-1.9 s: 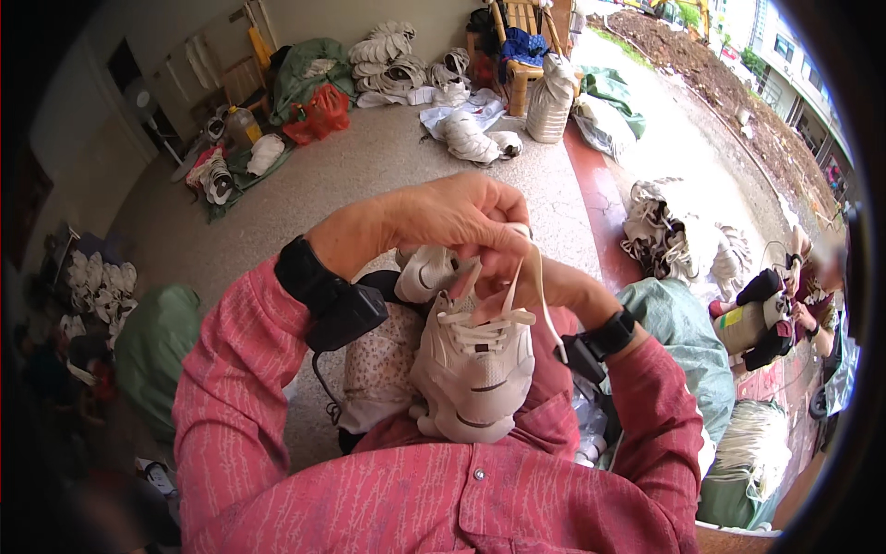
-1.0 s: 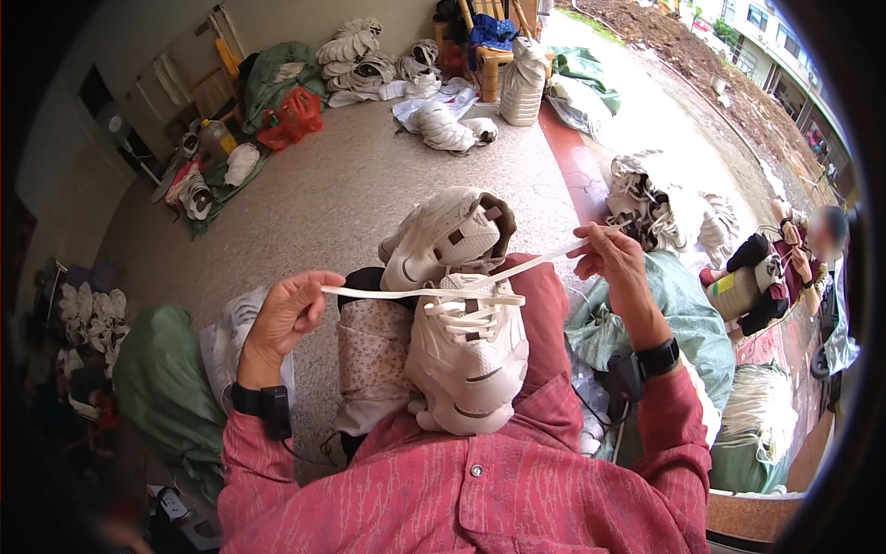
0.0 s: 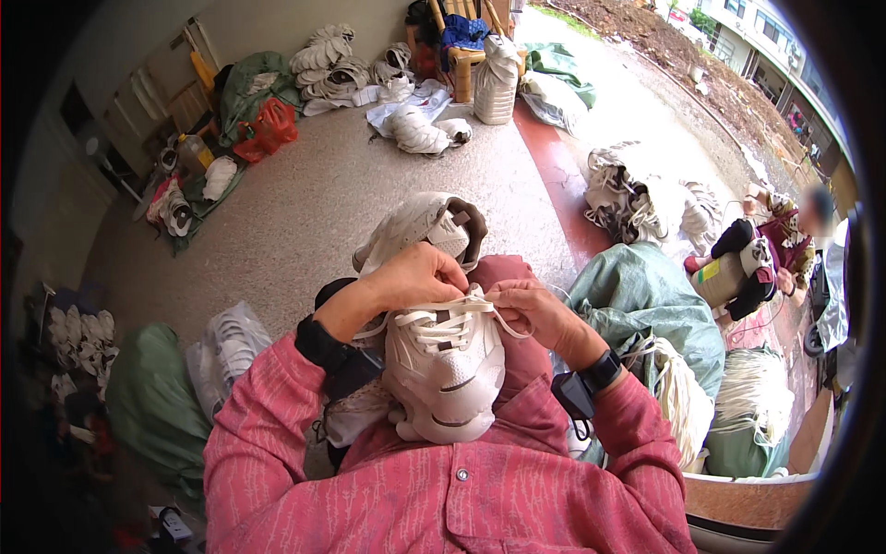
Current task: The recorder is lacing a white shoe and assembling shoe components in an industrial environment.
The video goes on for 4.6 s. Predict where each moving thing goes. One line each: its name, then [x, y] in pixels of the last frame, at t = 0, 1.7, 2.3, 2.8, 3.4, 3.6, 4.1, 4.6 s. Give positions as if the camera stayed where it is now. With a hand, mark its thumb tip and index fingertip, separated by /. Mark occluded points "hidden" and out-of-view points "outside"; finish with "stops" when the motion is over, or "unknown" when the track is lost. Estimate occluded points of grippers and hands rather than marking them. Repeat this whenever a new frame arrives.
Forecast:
left hand: [457, 299]/[460, 291] [377, 331]/[375, 329] [379, 318]/[402, 319] [316, 260]/[335, 257] [376, 291]/[388, 306] [378, 282]/[390, 290] [250, 226]/[269, 220] [359, 269]/[370, 279]
right hand: [492, 295]/[492, 306] [493, 298]/[474, 288] [486, 269]/[469, 274] [483, 254]/[471, 259] [430, 292]/[421, 289] [433, 299]/[423, 292] [438, 288]/[423, 292] [423, 299]/[424, 299]

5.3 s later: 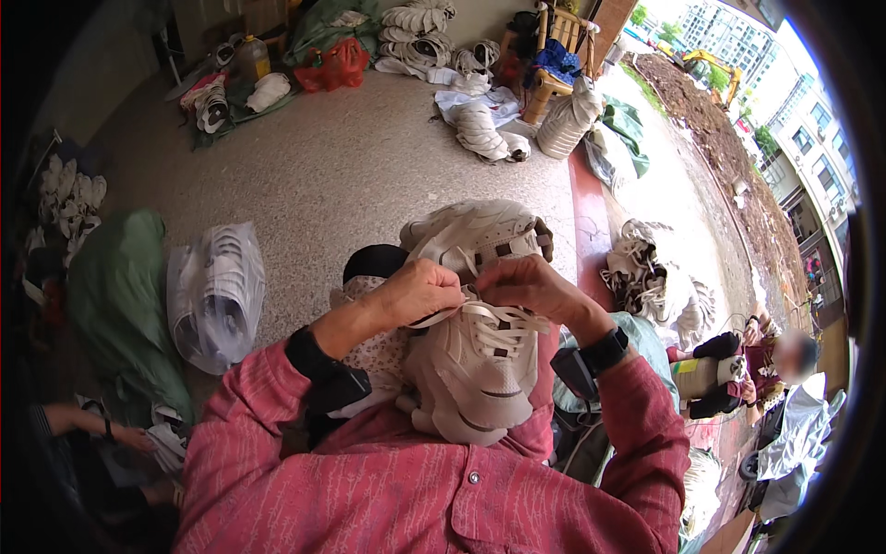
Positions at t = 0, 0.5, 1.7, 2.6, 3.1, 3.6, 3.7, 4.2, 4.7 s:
white shoe upper with lace: [473, 364] [473, 367] [480, 364] [483, 362] [484, 368] [481, 358] [485, 354] [497, 313] [488, 304]
left hand: [460, 297]/[451, 311] [465, 292]/[445, 309] [475, 295]/[455, 297] [448, 324]/[453, 302] [427, 362]/[444, 334] [432, 399]/[471, 303] [443, 378]/[475, 285] [461, 363]/[447, 266] [443, 294]/[446, 270]
right hand: [490, 301]/[478, 294] [483, 306]/[474, 295] [523, 265]/[527, 261] [532, 341]/[525, 321] [540, 375]/[545, 365] [508, 406]/[536, 318] [515, 394]/[536, 316] [531, 324]/[540, 290] [514, 322]/[501, 305]

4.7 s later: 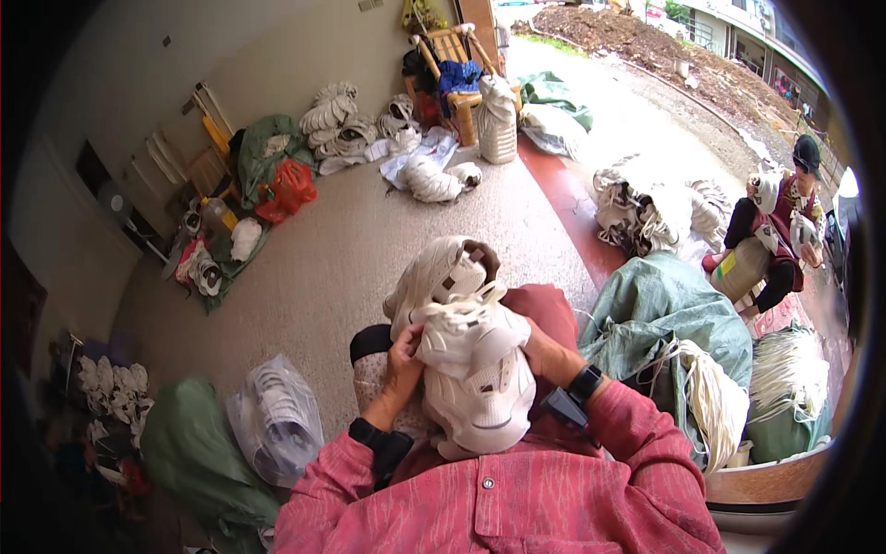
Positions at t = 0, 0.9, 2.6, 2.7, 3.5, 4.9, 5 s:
white shoe upper with lace: [471, 332] [525, 317] [487, 226] [486, 228] [516, 262] [381, 346] [392, 330]
stack of unlaced white shoe uppers: [482, 409] [482, 409] [482, 409] [482, 409] [482, 409] [452, 387] [453, 378]
stack of nested white shoe uppers: [443, 271] [435, 252] [422, 290] [420, 288] [449, 309] [451, 264] [451, 264]
left hand: [432, 342]/[430, 321] [479, 326]/[468, 275] [414, 302]/[458, 296] [389, 300]/[424, 304] [472, 275]/[459, 241] [373, 313]/[385, 295] [378, 304]/[387, 279]
right hand: [492, 336]/[477, 328] [519, 321]/[510, 303] [467, 221]/[470, 254] [473, 235]/[472, 261] [544, 277]/[538, 265] [443, 325]/[438, 309] [444, 314]/[441, 303]

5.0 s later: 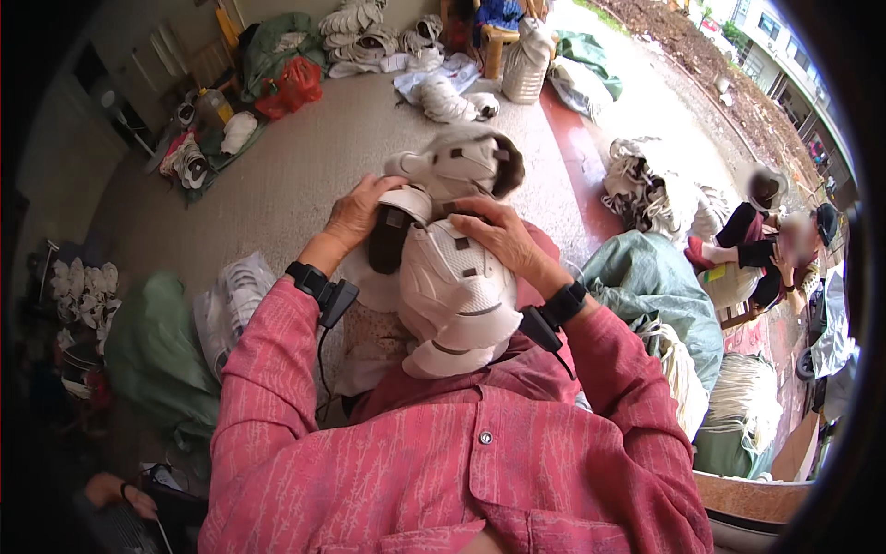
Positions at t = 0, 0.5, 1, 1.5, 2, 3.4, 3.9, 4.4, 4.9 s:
white shoe upper with lace: [393, 233] [391, 220] [391, 220] [391, 220] [391, 220] [391, 220] [421, 221] [432, 222] [413, 219]
stack of unlaced white shoe uppers: [460, 295] [473, 297] [496, 310] [493, 311] [461, 345] [473, 324] [462, 334] [472, 327] [466, 314]
left hand: [382, 203]/[398, 178] [431, 260]/[457, 237] [507, 252]/[495, 228] [490, 219]/[483, 225] [477, 272]/[484, 258] [469, 285]/[460, 232] [450, 233]/[469, 226] [457, 282]/[460, 245] [386, 222]/[398, 177]
right hand: [458, 225]/[454, 213] [459, 406]/[426, 396] [509, 395]/[494, 383] [589, 244]/[566, 246] [457, 294]/[486, 235] [481, 264]/[508, 262] [473, 272]/[493, 272] [478, 252]/[495, 254] [466, 254]/[493, 259]

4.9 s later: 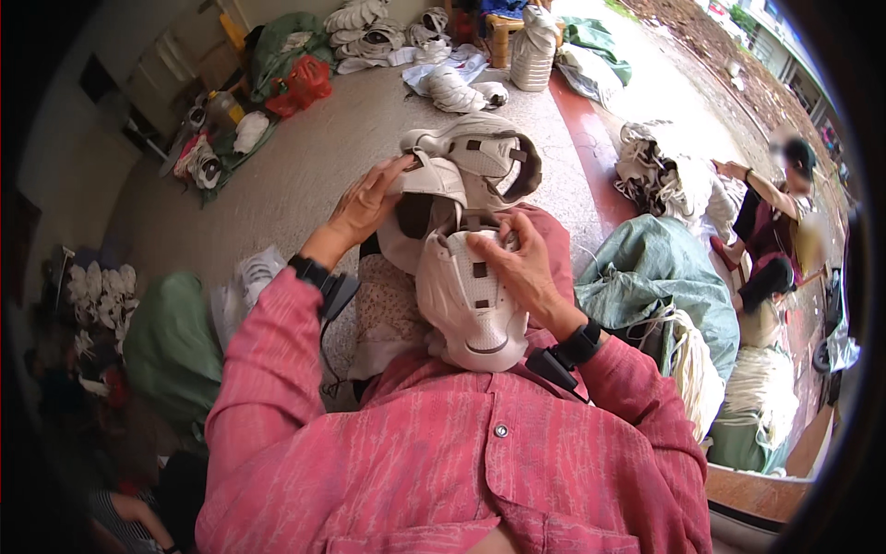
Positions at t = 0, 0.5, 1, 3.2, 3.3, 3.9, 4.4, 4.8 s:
stack of unlaced white shoe uppers: [473, 295] [487, 302] [475, 297] [480, 296] [486, 293] [497, 288] [477, 296] [478, 292]
bundle of cream shoelaces: [689, 371] [689, 371] [689, 371] [703, 385] [704, 391] [707, 388] [730, 365] [748, 342]
left hand: [397, 209]/[406, 164] [492, 299]/[505, 234] [471, 311]/[514, 260] [490, 321]/[503, 264] [493, 320]/[506, 264] [504, 318]/[520, 265] [482, 323]/[499, 270] [548, 298]/[575, 227]
right hand: [474, 237]/[502, 242] [509, 240]/[509, 229] [633, 357]/[634, 357] [666, 331]/[667, 328] [670, 332]/[671, 330] [705, 324]/[700, 332] [791, 260]/[781, 264] [798, 205]/[790, 198]

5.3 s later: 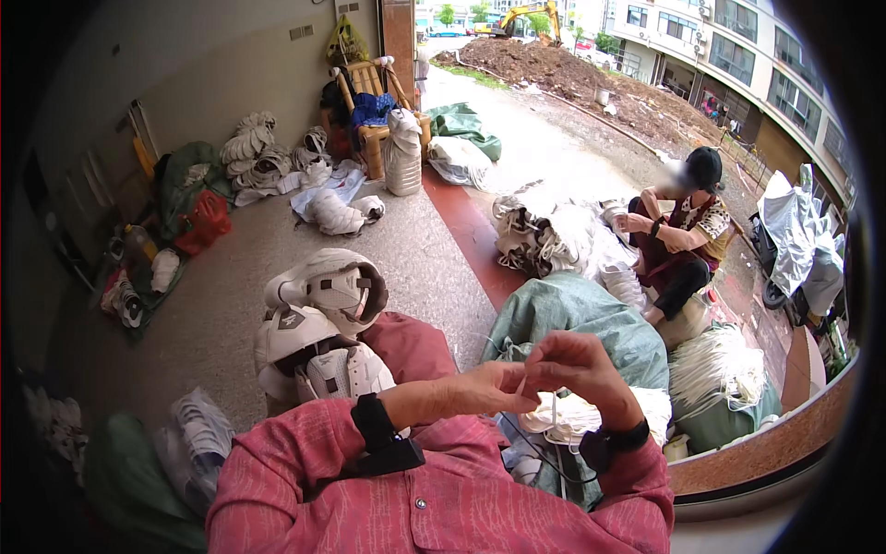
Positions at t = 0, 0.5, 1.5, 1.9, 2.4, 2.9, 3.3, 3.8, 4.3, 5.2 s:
stack of unlaced white shoe uppers: [346, 384] [346, 384] [346, 384] [346, 384] [346, 384] [346, 384] [346, 384] [346, 414] [322, 433] [331, 425]
white shoelace: [552, 409] [544, 409] [431, 387] [386, 375] [349, 425] [361, 445] [396, 465] [476, 459] [404, 408] [417, 458]
bundle of cream shoelaces: [609, 415] [622, 422] [614, 394] stops
left hand: [535, 405]/[546, 385] [533, 422]/[518, 441] [343, 394]/[352, 418] [221, 409]/[225, 439] [137, 425]/[144, 434] [133, 439]/[136, 429] [273, 375]/[288, 372] [335, 346]/[347, 340] [345, 391]/[346, 385] [360, 409]/[350, 405]
right hand: [535, 373]/[531, 365] [538, 424]/[550, 386] [429, 389]/[409, 336] [538, 322]/[528, 341] [642, 330]/[636, 325] [707, 356]/[700, 350] [495, 312]/[491, 311] [394, 334]/[391, 336] [381, 444]/[373, 442] [391, 406]/[384, 400]

